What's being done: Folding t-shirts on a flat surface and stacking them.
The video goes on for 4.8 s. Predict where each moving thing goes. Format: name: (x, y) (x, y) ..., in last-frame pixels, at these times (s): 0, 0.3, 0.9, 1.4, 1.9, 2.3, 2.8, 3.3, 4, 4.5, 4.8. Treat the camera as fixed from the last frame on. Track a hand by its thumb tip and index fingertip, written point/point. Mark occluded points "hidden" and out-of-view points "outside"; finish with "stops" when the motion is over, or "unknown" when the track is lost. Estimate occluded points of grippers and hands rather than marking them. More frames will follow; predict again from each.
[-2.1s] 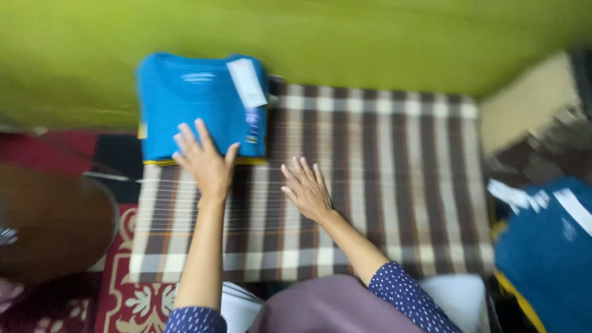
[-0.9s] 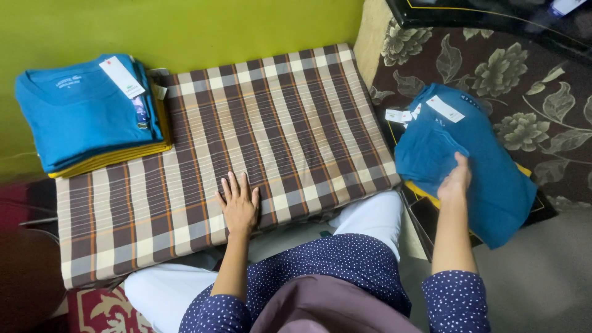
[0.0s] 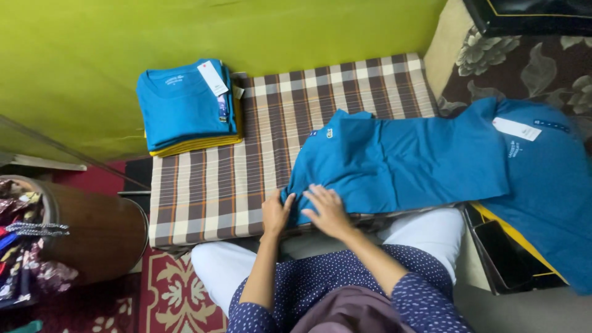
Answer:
teal t-shirt: (398, 162) (330, 176) (328, 178) (327, 174) (319, 133) (323, 160) (330, 161) (324, 165) (298, 50) (325, 125) (329, 124)
left hand: (294, 193)/(286, 191) (199, 202)/(192, 207) (237, 200)/(224, 209) (247, 168)/(234, 171) (209, 175)/(209, 175) (234, 165)/(217, 158) (234, 144)/(228, 149) (242, 200)/(221, 182) (165, 70)/(167, 67) (236, 179)/(222, 175) (315, 173)/(307, 158)
right hand: (303, 210)/(303, 193) (372, 189)/(378, 173) (403, 161)/(424, 150) (388, 135)/(394, 135) (436, 131)/(451, 125) (380, 144)/(381, 136) (363, 175)/(365, 163) (392, 155)/(393, 134) (428, 78)/(430, 65) (405, 163)/(415, 153) (316, 168)/(313, 151)

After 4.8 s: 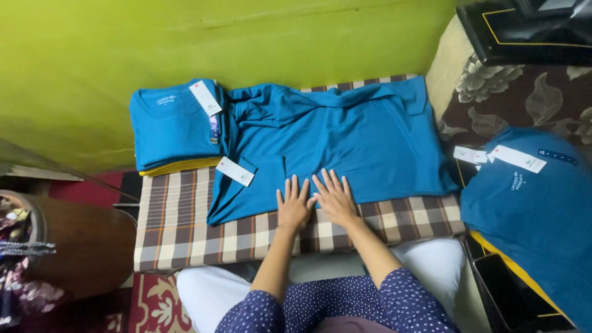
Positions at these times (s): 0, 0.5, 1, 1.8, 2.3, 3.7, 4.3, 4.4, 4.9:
teal t-shirt: (331, 146) (327, 148) (323, 167) (322, 168) (320, 172) (321, 182) (324, 181) (324, 184) (323, 179)
left hand: (315, 198)/(308, 181) (244, 215)/(239, 212) (257, 216)/(248, 207) (198, 212)/(190, 211) (194, 219)/(188, 224) (190, 242)/(180, 252) (316, 247)/(313, 246) (321, 253)/(313, 252) (314, 193)/(307, 174)
right hand: (316, 194)/(313, 176) (400, 209)/(401, 186) (399, 180)/(402, 170) (306, 190)/(309, 174) (372, 153)/(378, 136) (448, 231)/(440, 229) (382, 196)/(386, 179) (417, 192)/(428, 177) (317, 206)/(312, 186)

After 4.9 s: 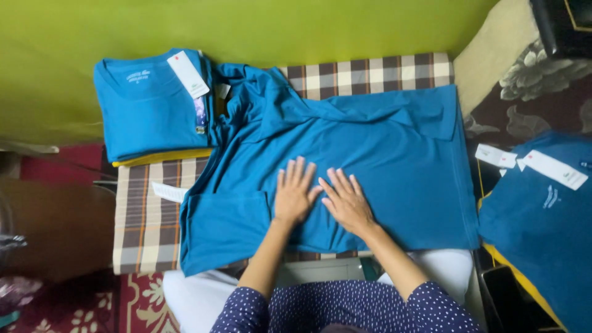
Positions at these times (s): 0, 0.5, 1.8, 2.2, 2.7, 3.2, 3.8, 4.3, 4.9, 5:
teal t-shirt: (331, 171) (328, 175) (340, 159) (339, 159) (342, 158) (338, 158) (336, 150) (327, 125) (332, 141) (326, 154)
left hand: (321, 188)/(313, 165) (244, 106)/(215, 89) (277, 102)/(261, 86) (328, 188)/(320, 161) (184, 203)/(177, 209) (289, 196)/(283, 178) (207, 244)/(211, 236) (173, 161)/(185, 160) (185, 194)/(175, 212) (184, 216)/(173, 233)
right hand: (323, 201)/(319, 179) (419, 126)/(439, 90) (287, 168)/(280, 146) (367, 143)/(377, 122) (342, 159)/(348, 138) (295, 212)/(294, 188) (450, 248)/(450, 215) (476, 131)/(478, 133) (454, 167)/(469, 176) (457, 183)/(467, 193)

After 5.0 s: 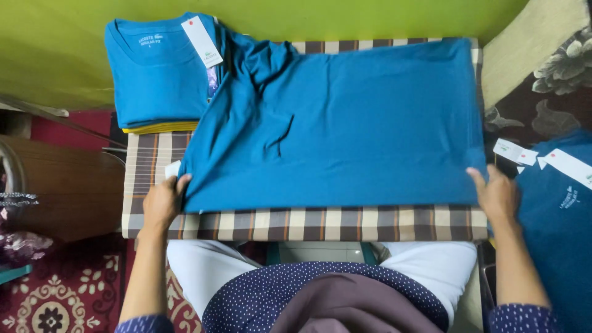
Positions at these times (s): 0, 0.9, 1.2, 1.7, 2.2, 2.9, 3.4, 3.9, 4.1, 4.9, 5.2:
teal t-shirt: (338, 130) (333, 144) (333, 144) (333, 144) (333, 144) (328, 143) (327, 150) (319, 148) (325, 147) (322, 152) (323, 147)
left hand: (190, 176)/(179, 193) (315, 199)/(307, 177) (249, 194)/(229, 175) (207, 187)/(184, 180) (229, 186)/(212, 169) (188, 164)/(229, 160) (215, 158)/(216, 158) (196, 163)/(172, 155) (218, 149)/(206, 143) (178, 172)/(180, 182) (193, 151)/(191, 166)
right hand: (470, 169)/(478, 181) (327, 196)/(335, 177) (399, 185)/(411, 162) (279, 204)/(274, 180) (224, 181)/(208, 161) (254, 130)/(261, 121) (257, 165)/(250, 160) (240, 192)/(228, 174) (247, 185)/(237, 166) (248, 186)/(242, 164) (265, 167)/(263, 152)

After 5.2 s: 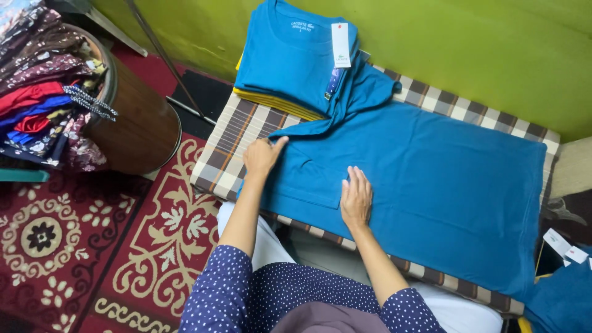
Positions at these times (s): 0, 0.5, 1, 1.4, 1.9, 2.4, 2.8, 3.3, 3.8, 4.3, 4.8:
teal t-shirt: (396, 187) (402, 190) (402, 190) (402, 190) (402, 190) (402, 190) (402, 190) (402, 190) (402, 190) (393, 196) (387, 210)
left hand: (287, 139)/(273, 150) (333, 197)/(329, 169) (295, 166)/(281, 145) (315, 176)/(306, 155) (393, 173)/(386, 148) (398, 136)/(394, 117) (400, 134)/(393, 115) (397, 136)/(393, 116) (379, 140)/(374, 121) (390, 123)/(391, 125) (370, 195)/(378, 194)
right hand: (344, 181)/(348, 167) (343, 181)/(346, 168) (335, 204)/(337, 182) (497, 243)/(521, 240) (465, 206)/(484, 191) (395, 161)/(405, 139) (512, 169)/(530, 163) (381, 177)/(389, 157) (480, 151)/(487, 137) (503, 185)/(513, 173) (522, 259)/(519, 257)

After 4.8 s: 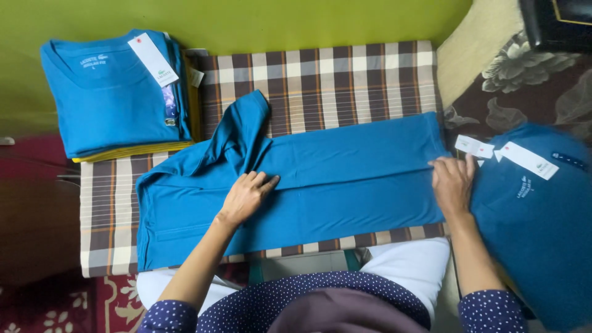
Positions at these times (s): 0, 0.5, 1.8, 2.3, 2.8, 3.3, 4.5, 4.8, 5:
left hand: (269, 188)/(277, 182) (307, 168)/(302, 150) (157, 161)/(179, 168) (159, 157)/(163, 164) (150, 162)/(146, 164) (227, 164)/(206, 147) (184, 167)/(164, 155) stops
right hand: (436, 165)/(432, 165) (338, 156)/(339, 141) (226, 236)/(225, 206) (270, 167)/(269, 143) (326, 152)/(327, 129) (345, 146)/(353, 126) (389, 142)/(397, 121) (387, 137)/(401, 119) (308, 155)/(310, 130)

